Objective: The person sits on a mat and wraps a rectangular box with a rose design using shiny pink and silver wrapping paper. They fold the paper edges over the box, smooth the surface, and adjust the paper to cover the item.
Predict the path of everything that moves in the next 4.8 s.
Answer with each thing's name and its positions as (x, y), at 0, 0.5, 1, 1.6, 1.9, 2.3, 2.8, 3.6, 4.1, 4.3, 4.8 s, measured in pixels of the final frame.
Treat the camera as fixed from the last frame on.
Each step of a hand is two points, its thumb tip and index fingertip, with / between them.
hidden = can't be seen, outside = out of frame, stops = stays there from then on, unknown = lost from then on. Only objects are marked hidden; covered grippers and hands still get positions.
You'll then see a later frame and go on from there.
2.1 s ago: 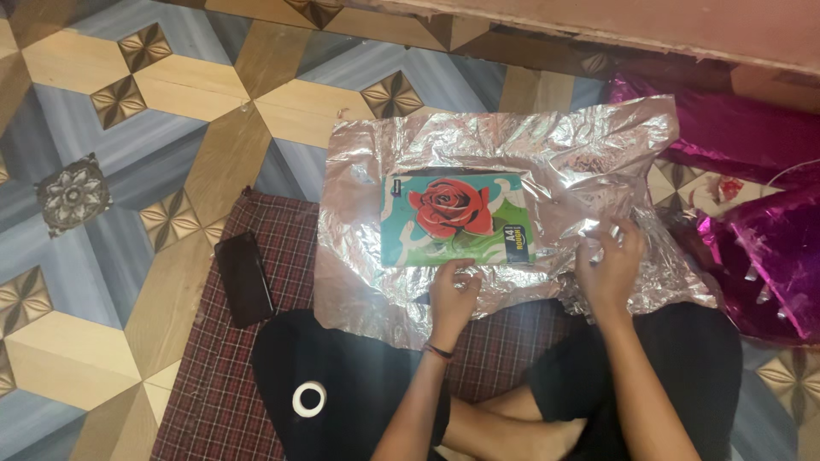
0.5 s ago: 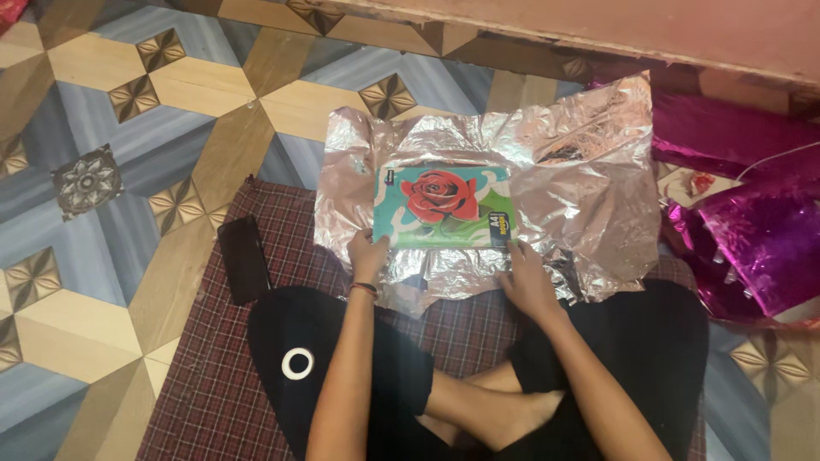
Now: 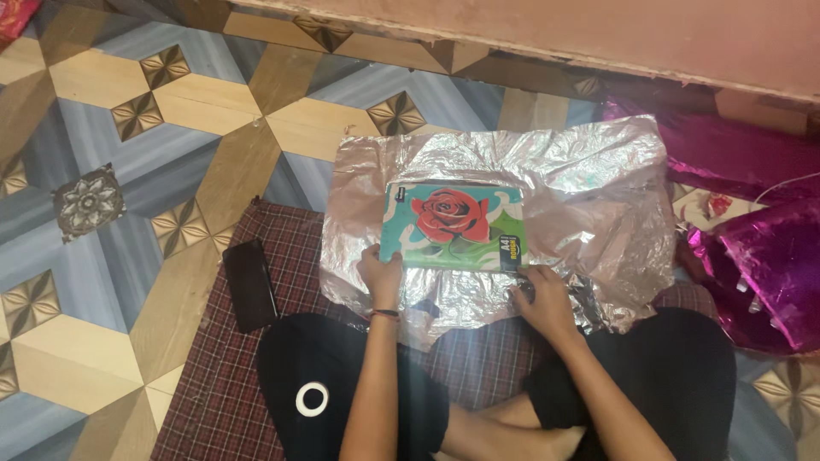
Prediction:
rose-print rectangular box: (452, 227) (450, 227) (440, 230) (434, 230) (436, 229) (442, 228) (442, 228) (442, 228) (444, 225) (440, 226) (457, 233)
pink and silver wrapping paper: (502, 224) (504, 227) (500, 226) (500, 229) (502, 223) (515, 228) (519, 225) (518, 224) (516, 230) (513, 230) (530, 229)
left hand: (396, 254)/(376, 248) (384, 252)/(373, 245) (376, 252)/(363, 246) (371, 256)/(355, 249) (367, 253)/(346, 248) (415, 333)/(401, 259) (385, 248)/(381, 224) (433, 299)/(426, 261) (426, 290)/(426, 261) (419, 287)/(422, 261) (436, 295)/(436, 264)
right hand: (514, 289)/(521, 271) (514, 289)/(519, 272) (505, 301)/(506, 280) (498, 315)/(506, 277) (504, 329)/(504, 290) (510, 297)/(511, 289) (521, 270)/(523, 265) (515, 262)/(524, 268) (495, 263)/(516, 284) (494, 260)/(509, 279) (512, 264)/(526, 283)

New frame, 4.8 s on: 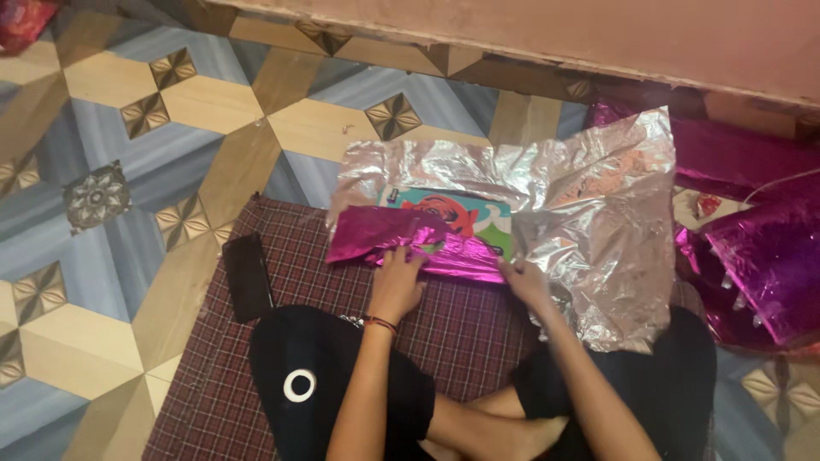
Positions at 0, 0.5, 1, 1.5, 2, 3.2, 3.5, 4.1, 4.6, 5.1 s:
rose-print rectangular box: (446, 229) (484, 245) (479, 245) (480, 247) (480, 248) (482, 249) (468, 249) (463, 252) (466, 268) (459, 269)
pink and silver wrapping paper: (515, 225) (551, 233) (538, 231) (533, 233) (538, 241) (551, 241) (540, 239) (537, 239) (532, 249) (526, 251)
left hand: (422, 287)/(422, 257) (445, 287)/(442, 270) (373, 279)/(360, 260) (373, 265)/(365, 268) (368, 277)/(356, 266) (441, 277)/(438, 258) (433, 270)/(423, 255) (412, 266)/(384, 242) (409, 275)/(383, 263) (428, 304)/(415, 275)
right hand: (499, 261)/(513, 279) (538, 282)/(561, 292) (546, 282)/(555, 284) (535, 273)/(543, 270) (499, 291)/(516, 259) (518, 269)/(552, 244) (509, 276)/(536, 246) (506, 276)/(536, 243) (507, 290)/(532, 256) (527, 311)/(543, 299)

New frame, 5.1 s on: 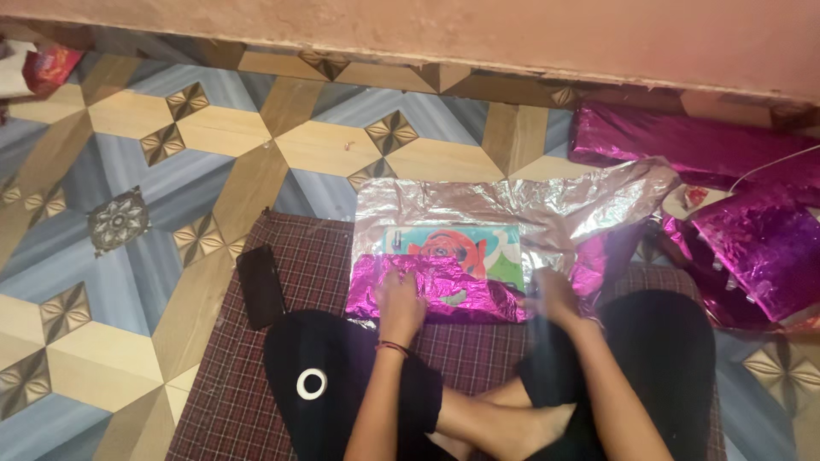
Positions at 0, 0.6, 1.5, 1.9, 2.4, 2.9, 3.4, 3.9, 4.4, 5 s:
pink and silver wrapping paper: (515, 246) (538, 249) (540, 251) (535, 245) (528, 242) stops
left hand: (425, 300)/(411, 274) (418, 296)/(413, 280) (426, 301)/(416, 278) (422, 300)/(415, 278) (420, 296)/(414, 274) (422, 295)/(414, 271) (426, 292)/(416, 258) (428, 291)/(418, 255) stops
right hand: (522, 304)/(536, 292) (589, 307)/(606, 294) (747, 291)/(747, 289) (736, 288)/(742, 295) (696, 303)/(709, 304) (731, 292)/(745, 295) (499, 293)/(503, 280) (486, 287)/(500, 274) (495, 283)/(511, 261) (467, 305)/(466, 275)

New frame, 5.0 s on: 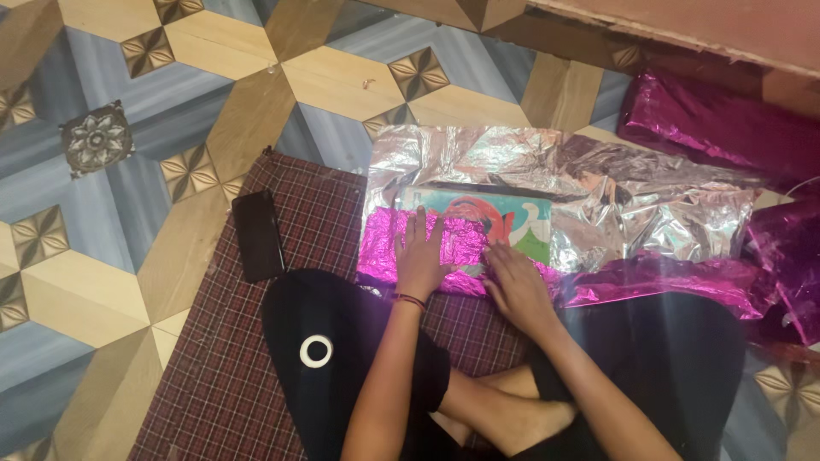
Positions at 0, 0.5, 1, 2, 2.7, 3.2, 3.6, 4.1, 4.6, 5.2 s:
square pink foil-wrapped package: (789, 264) (789, 264) (789, 264) (789, 264) (789, 264) outside outside outside (818, 263) (779, 267)
small piece of clear tape: hidden hidden hidden hidden hidden hidden hidden hidden (800, 276) (519, 254)
left hand: (454, 271)/(441, 215) (435, 279)/(415, 231) (341, 362)/(307, 339) (448, 260)/(435, 228) (457, 277)/(446, 238) (455, 278)/(446, 236) (453, 278)/(443, 236) (453, 278)/(443, 235) (451, 277)/(441, 235) (459, 262)/(444, 230)
right hand: (486, 281)/(489, 250) (487, 277)/(495, 244) (498, 274)/(505, 245) (704, 260)/(711, 254) (798, 299)/(768, 295) (805, 303)/(797, 305) (809, 318)/(798, 319) (809, 306)/(794, 304) outside/(803, 281) (528, 260)/(514, 257)

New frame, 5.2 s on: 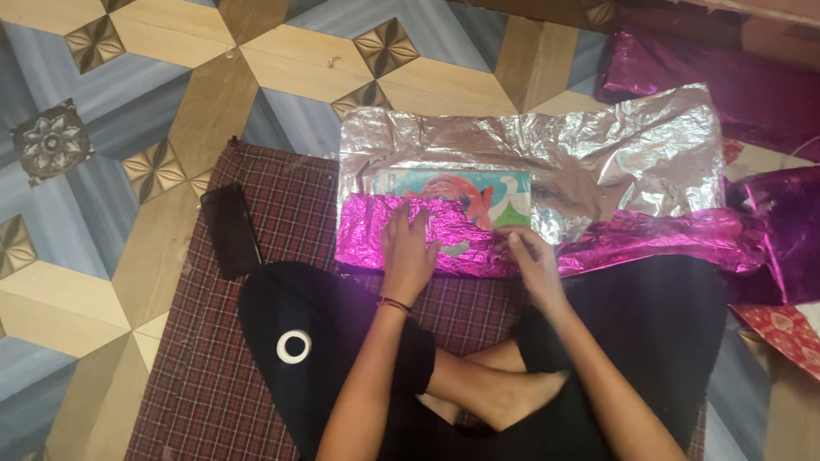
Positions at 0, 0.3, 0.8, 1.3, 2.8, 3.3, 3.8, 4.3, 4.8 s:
small piece of clear tape: (502, 230) (476, 234) (460, 233) (382, 188) (391, 188) (390, 188) hidden hidden hidden
left hand: (441, 242)/(423, 209) (465, 228)/(461, 219) (447, 226)/(446, 222) (376, 188)/(374, 190) (383, 186)/(383, 184) (391, 194)/(383, 183) (394, 177)/(370, 172) (388, 208)/(351, 182) (401, 222)/(365, 194)
right hand: (512, 237)/(498, 233) (504, 243)/(486, 241) (490, 250)/(476, 234) (460, 243)/(461, 227) (402, 200)/(426, 158) (402, 199)/(426, 159) (403, 201)/(427, 160) (406, 199)/(427, 162) (458, 180)/(459, 164)

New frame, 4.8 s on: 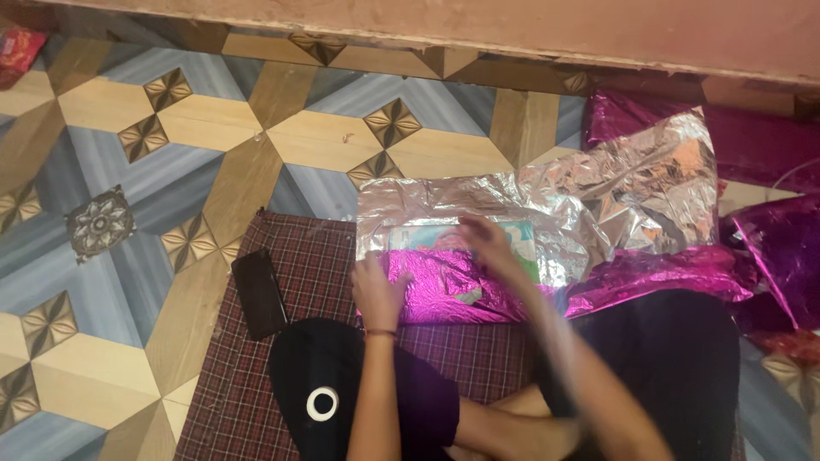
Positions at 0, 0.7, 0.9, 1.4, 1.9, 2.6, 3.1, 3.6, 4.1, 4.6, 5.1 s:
pink and silver wrapping paper: (548, 237) (529, 240) (529, 248) (533, 241) (535, 238) (532, 241) (539, 236) (539, 236) (540, 233) (544, 233) (548, 233)
square pink foil-wrapped package: (782, 259) (782, 259) (782, 259) (782, 259) (802, 258) (807, 259) (775, 256) stops
small piece of clear tape: hidden hidden hidden hidden hidden (742, 252) (530, 268) (506, 278) (518, 279) (523, 277) (526, 280)
left hand: (412, 278)/(377, 254) (424, 273)/(411, 257) (425, 273)/(412, 260) (426, 276)/(414, 261) (429, 281)/(412, 261) (433, 284)/(413, 259) (497, 288)/(485, 265) (497, 280)/(495, 277) (501, 286)/(501, 270) (509, 300)/(511, 264) (514, 287)/(511, 283)
right hand: (462, 236)/(462, 221) (662, 255)/(673, 246) (642, 248)/(654, 245) (751, 279)/(747, 278) (774, 285)/(768, 271) (761, 261)/(759, 254) (534, 272)/(533, 268) (517, 283)/(515, 277) (526, 291)/(548, 279) (530, 285)/(545, 279) (532, 285)/(543, 277)

